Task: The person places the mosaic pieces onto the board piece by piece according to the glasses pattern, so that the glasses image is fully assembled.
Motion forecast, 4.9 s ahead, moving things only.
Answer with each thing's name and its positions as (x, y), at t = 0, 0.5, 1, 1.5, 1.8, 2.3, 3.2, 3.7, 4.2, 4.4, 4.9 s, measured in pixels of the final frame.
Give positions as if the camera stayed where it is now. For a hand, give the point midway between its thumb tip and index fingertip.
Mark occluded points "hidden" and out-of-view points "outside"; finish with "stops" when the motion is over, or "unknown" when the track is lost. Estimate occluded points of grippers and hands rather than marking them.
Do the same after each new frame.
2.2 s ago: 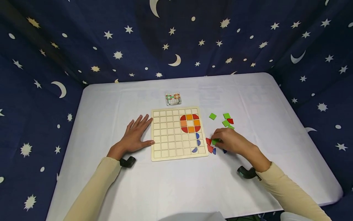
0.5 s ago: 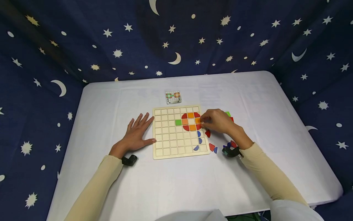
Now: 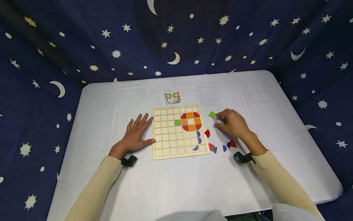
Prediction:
green square tile: (212, 115) (207, 112) (193, 110) (171, 122) stops
red quarter-circle tile: (207, 133) (207, 133) (207, 133) hidden hidden hidden (211, 132) (186, 110) (171, 116) stops
right hand: (215, 122) (211, 114) (191, 111) (170, 124) (171, 126) (175, 124) (209, 132) (184, 111) (169, 114) (168, 115) (170, 117)

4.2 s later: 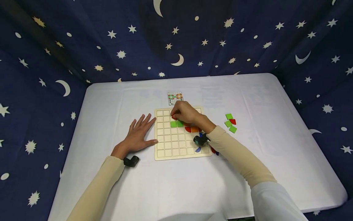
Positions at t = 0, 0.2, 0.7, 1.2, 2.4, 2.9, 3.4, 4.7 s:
green square tile: (229, 116) (229, 116) (229, 116) (229, 116) (166, 116) stops
red quarter-circle tile: (233, 122) (233, 122) (233, 122) (233, 122) (233, 122) (233, 122) (233, 122) (218, 115)
right hand: (172, 115) (171, 116) (173, 118) (206, 119) (168, 118) (169, 120) (205, 114) (213, 116)

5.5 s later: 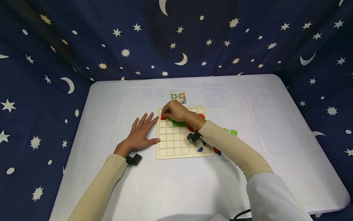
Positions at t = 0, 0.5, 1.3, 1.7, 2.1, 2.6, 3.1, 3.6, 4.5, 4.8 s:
green square tile: (227, 130) (227, 130) (227, 129) (227, 129) (224, 132) (206, 123) (164, 124) stops
right hand: (162, 116) (162, 120) (202, 123) (222, 129) (224, 134) (207, 125) (167, 126) (167, 126) (218, 149) (217, 151)

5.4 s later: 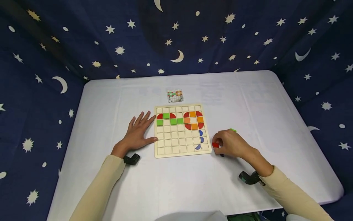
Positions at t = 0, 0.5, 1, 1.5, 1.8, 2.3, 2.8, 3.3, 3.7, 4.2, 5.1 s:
green square tile: (233, 130) (233, 130) (233, 130) (233, 130) (233, 130) (233, 131) (199, 125) (169, 128) stops
red quarter-circle tile: (216, 145) (169, 126) (160, 129) stops
right hand: (214, 148) (170, 129) (159, 132) (170, 128) (194, 124) (233, 132) (199, 126) (168, 131) (175, 132) (205, 140) (229, 145)

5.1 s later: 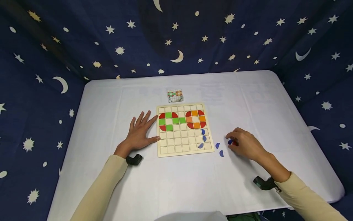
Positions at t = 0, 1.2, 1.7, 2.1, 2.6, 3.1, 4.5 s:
red quarter-circle tile: (234, 142) (215, 139) (181, 128) (177, 128) stops
blue semicircle tile: (230, 142) (230, 142) (230, 142) (230, 142) (230, 142) hidden (214, 130)
right hand: (229, 145) (215, 141) (183, 128) (178, 129) (181, 129) (213, 134) (214, 130)

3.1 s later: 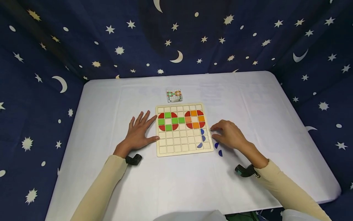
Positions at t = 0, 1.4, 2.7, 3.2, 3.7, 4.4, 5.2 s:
blue semicircle tile: hidden (213, 129) (164, 135) stops
blue semicircle tile: (220, 153) (220, 153) (220, 153) (220, 153) (220, 153) (221, 151) (187, 151)
right hand: (212, 134) (214, 130) (161, 137) (163, 138) (181, 139) (222, 154) (185, 154)

